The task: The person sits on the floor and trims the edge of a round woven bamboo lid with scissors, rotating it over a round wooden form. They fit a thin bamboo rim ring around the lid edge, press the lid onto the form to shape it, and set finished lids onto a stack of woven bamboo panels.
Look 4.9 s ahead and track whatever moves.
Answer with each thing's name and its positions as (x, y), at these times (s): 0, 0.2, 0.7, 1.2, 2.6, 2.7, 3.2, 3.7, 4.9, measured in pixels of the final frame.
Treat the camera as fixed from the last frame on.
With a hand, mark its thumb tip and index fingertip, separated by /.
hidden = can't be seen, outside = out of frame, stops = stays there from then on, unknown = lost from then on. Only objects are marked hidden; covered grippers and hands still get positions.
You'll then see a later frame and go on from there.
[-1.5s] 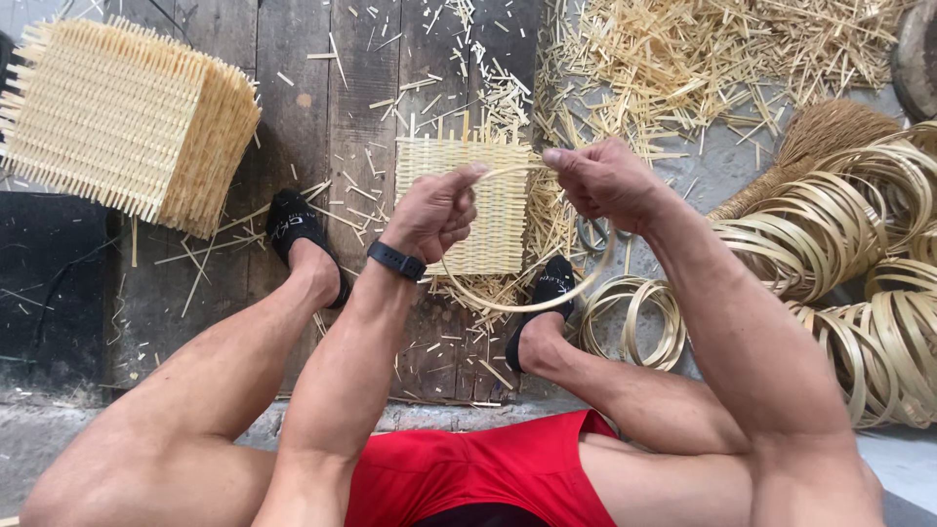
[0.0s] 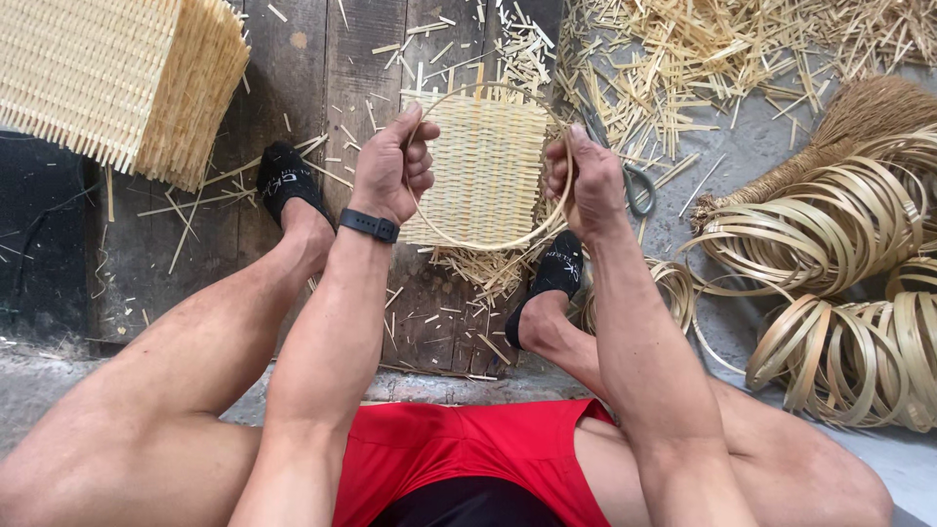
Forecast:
woven bamboo mat: (477, 171) (477, 171) (477, 171) (477, 171) (472, 155) (475, 158) (469, 171) (475, 180) (496, 160)
thin bamboo rim ring: (488, 165) (472, 172) (470, 183) (465, 182) (474, 181) (476, 185) (470, 195) (467, 194) hidden
large metal scissors: (618, 164) (618, 164) (618, 164) (618, 164) (618, 164) (618, 164) (618, 164) (618, 164) (597, 233)
left hand: (411, 108)/(424, 133) (412, 125)/(408, 126) (417, 171)/(414, 156) (414, 172)/(405, 163) (478, 136)/(480, 124) (477, 136)/(480, 131) (473, 138)/(471, 142) (475, 160)/(457, 144) (498, 207)/(489, 149)
right hand: (572, 131)/(561, 155) (540, 158)/(540, 150) (523, 176)/(527, 167) (519, 175)/(522, 172) (436, 242)/(439, 185) (444, 231)/(439, 185) (484, 142)/(485, 136) (601, 120)/(595, 128) (579, 245)/(595, 249)

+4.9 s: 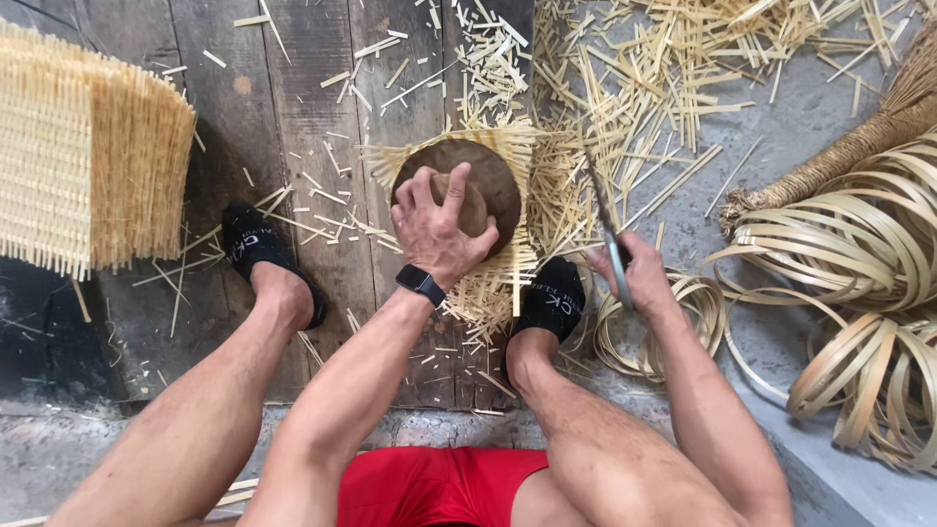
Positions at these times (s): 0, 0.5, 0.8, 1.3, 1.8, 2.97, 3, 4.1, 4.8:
woven bamboo mat: (463, 198) (474, 198) (481, 209) (481, 215) (475, 214) (466, 209) (469, 209) (463, 194) (457, 187)
large metal scissors: (609, 234) (553, 222) (555, 203) (558, 198) (569, 203) (551, 194) (551, 193) (547, 183) (547, 182)
round wooden form: (457, 198) (468, 203) (476, 210) (475, 215) (474, 214) (474, 215) (476, 215) (466, 204) (458, 200)
left hand: (487, 227)/(465, 169) (505, 225)/(461, 164) (504, 235)/(477, 167) (489, 254)/(497, 181) (490, 252)/(491, 179) (510, 237)/(466, 174) (510, 241)/(471, 176) (421, 193)/(392, 186) (418, 205)/(395, 191)
right hand: (586, 255)/(606, 256) (556, 248)/(586, 248) (569, 228)/(598, 218) (581, 211)/(601, 198) (592, 209)/(606, 197) (572, 222)/(596, 196) (573, 220)/(595, 196) (579, 194)/(588, 190) (578, 191)/(593, 190)

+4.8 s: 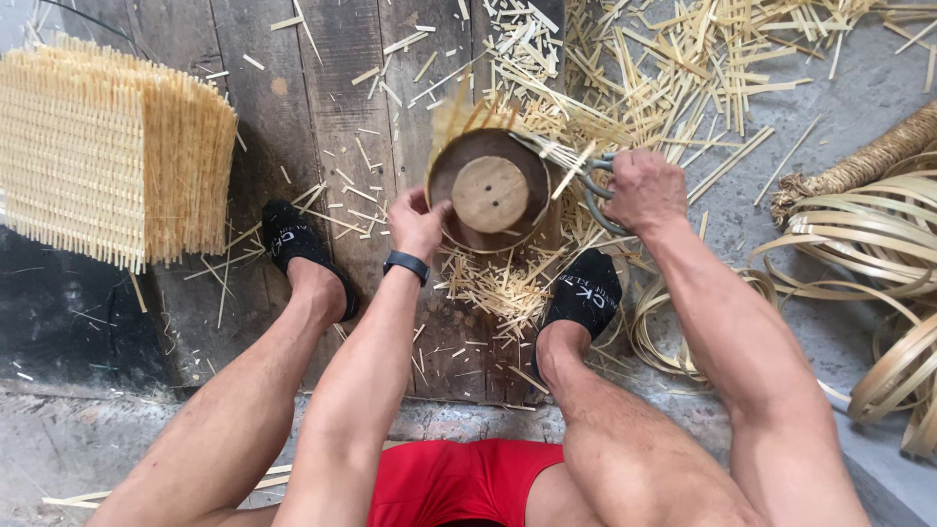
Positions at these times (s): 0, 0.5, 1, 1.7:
woven bamboo mat: (488, 179) (497, 178) (501, 187) (503, 199)
large metal scissors: (581, 171) (579, 171) (592, 180) (604, 189)
left hand: (448, 198)/(426, 185) (534, 214)/(487, 150) (526, 236)/(508, 163) (518, 253)/(533, 182)
right hand: (615, 179)/(630, 178) (623, 178)/(630, 181) (625, 186)/(639, 194) (628, 207)/(650, 191)

